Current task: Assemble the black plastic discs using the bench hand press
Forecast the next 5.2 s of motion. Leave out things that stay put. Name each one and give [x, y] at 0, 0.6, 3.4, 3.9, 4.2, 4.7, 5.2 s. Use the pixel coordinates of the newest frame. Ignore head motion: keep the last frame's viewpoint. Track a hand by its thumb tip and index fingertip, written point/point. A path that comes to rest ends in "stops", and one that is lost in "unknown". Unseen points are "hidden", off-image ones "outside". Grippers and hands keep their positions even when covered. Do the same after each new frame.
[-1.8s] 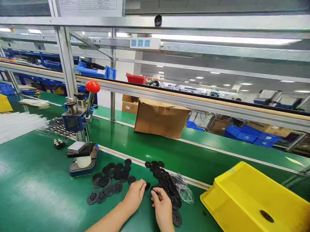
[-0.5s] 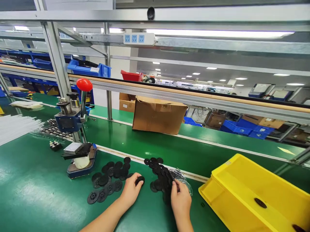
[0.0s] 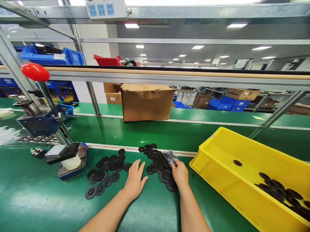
clear plastic bag of small parts: [170, 158] [176, 161] [142, 174] [142, 176] [144, 178] [142, 180] [165, 165]
left hand: [144, 174]/[144, 162] [135, 169]/[135, 166] [136, 166]/[140, 159] [141, 167]/[139, 160] [143, 171]/[141, 161] [142, 173]/[139, 163] [172, 159]/[165, 148]
right hand: [172, 162]/[171, 158] [178, 156]/[175, 158] unknown

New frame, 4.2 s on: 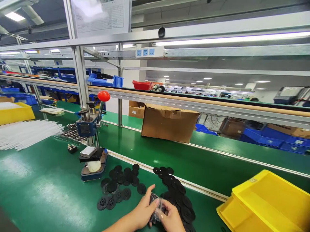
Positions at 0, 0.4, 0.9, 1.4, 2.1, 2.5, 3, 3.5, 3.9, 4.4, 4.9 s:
clear plastic bag of small parts: [157, 209] [154, 211] [182, 201] [204, 208] [201, 205] stops
black plastic disc: hidden hidden hidden hidden hidden [167, 201] [160, 198] [156, 199] [156, 203] [149, 189] [147, 188]
handful of small black rings: hidden hidden hidden hidden [195, 215] [181, 212] [177, 215] [175, 215] [173, 215] [170, 215] [169, 211]
left hand: [158, 199]/[155, 186] [156, 201]/[153, 187] [195, 196]/[185, 179] [201, 198]/[194, 183] [170, 205]/[169, 192] [170, 206]/[169, 197] [158, 198]/[162, 193] [157, 198]/[155, 191] [159, 198]/[158, 198] [152, 187]/[150, 185] [151, 184]/[147, 185]
right hand: [154, 208]/[153, 203] [153, 215]/[155, 211] [186, 196]/[185, 201] [213, 205]/[210, 209] [191, 200]/[189, 197] [178, 198]/[177, 198] [171, 200]/[173, 198] [159, 202]/[160, 200] [156, 203]/[156, 200] [164, 201]/[164, 199] [165, 202]/[163, 199]

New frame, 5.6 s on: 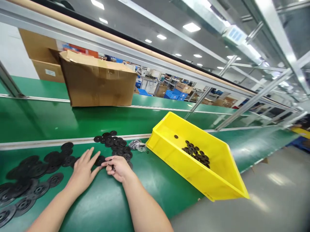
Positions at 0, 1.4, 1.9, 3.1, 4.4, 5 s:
black plastic disc: [100, 161] [98, 166] [92, 159] [83, 157] [83, 157] hidden
black plastic disc: hidden hidden [105, 160] [95, 162] [99, 162] [100, 166]
left hand: [98, 164]/[98, 154] [101, 161]/[103, 160] [95, 155]/[93, 157] [100, 159]/[100, 155] [99, 157]/[103, 158] [100, 167]/[100, 162]
right hand: [105, 160]/[106, 158] [101, 164]/[97, 163] [116, 147]/[114, 151] [105, 157]/[107, 154] [99, 160]/[100, 160] [98, 168]/[103, 163]

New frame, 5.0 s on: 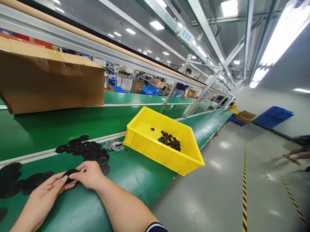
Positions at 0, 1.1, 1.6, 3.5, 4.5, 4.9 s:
black plastic disc: hidden hidden hidden [87, 140] [55, 166] [62, 173]
left hand: [70, 178]/[71, 172] [91, 143]/[83, 134] [94, 155]/[90, 146] [90, 138]/[87, 140] [46, 163]/[58, 164] [66, 167]/[62, 164]
right hand: [68, 180]/[75, 172] [98, 149]/[96, 150] [98, 149]/[98, 153] [95, 149]/[95, 157] [87, 155]/[90, 151] [79, 160]/[83, 158]

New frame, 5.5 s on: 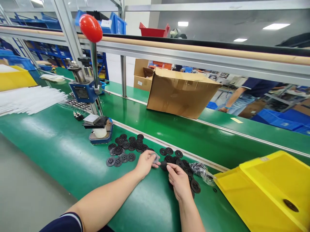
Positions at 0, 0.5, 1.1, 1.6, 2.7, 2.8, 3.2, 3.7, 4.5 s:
black plastic disc: [155, 159] [159, 168] hidden hidden hidden hidden hidden hidden hidden
handful of small black rings: hidden hidden [170, 179] [168, 176] hidden hidden hidden [217, 189] [175, 186]
left hand: [157, 154]/[156, 154] [164, 164]/[163, 165] [139, 142]/[138, 137] [152, 153]/[154, 150] [161, 161]/[160, 161] [161, 161]/[159, 160] [160, 161]/[159, 161] [160, 161]/[158, 160] [164, 165]/[162, 164]
right hand: [168, 166]/[166, 164] [161, 167]/[160, 165] [166, 169]/[165, 167] [165, 166]/[163, 166] [163, 167]/[163, 166] [163, 167]/[164, 167] [211, 181]/[213, 182] [214, 181]/[213, 182] [172, 173]/[170, 173]

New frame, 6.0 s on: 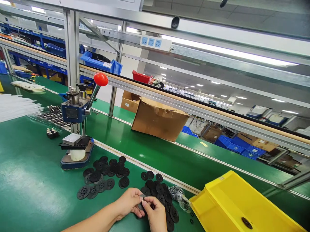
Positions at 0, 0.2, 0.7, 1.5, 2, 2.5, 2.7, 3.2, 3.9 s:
black plastic disc: [142, 202] [144, 200] [133, 184] [125, 182] [125, 182] [125, 182] [125, 182] hidden hidden
black plastic disc: hidden hidden [146, 194] [144, 191] [141, 202] [142, 197] [142, 196] [136, 183] hidden
left hand: [145, 196]/[144, 199] [146, 197]/[145, 200] [137, 182]/[135, 184] [142, 197]/[146, 193] [145, 190]/[142, 196] [147, 195]/[143, 195] [146, 193]/[141, 193] [140, 182]/[137, 182] [143, 181]/[148, 173]
right hand: [143, 200]/[144, 201] [145, 199]/[146, 200] [152, 199]/[152, 198] [152, 196]/[150, 195] [142, 198]/[140, 194] [143, 199]/[142, 194] [142, 200]/[142, 193] [149, 200]/[148, 195] [148, 199]/[143, 197]

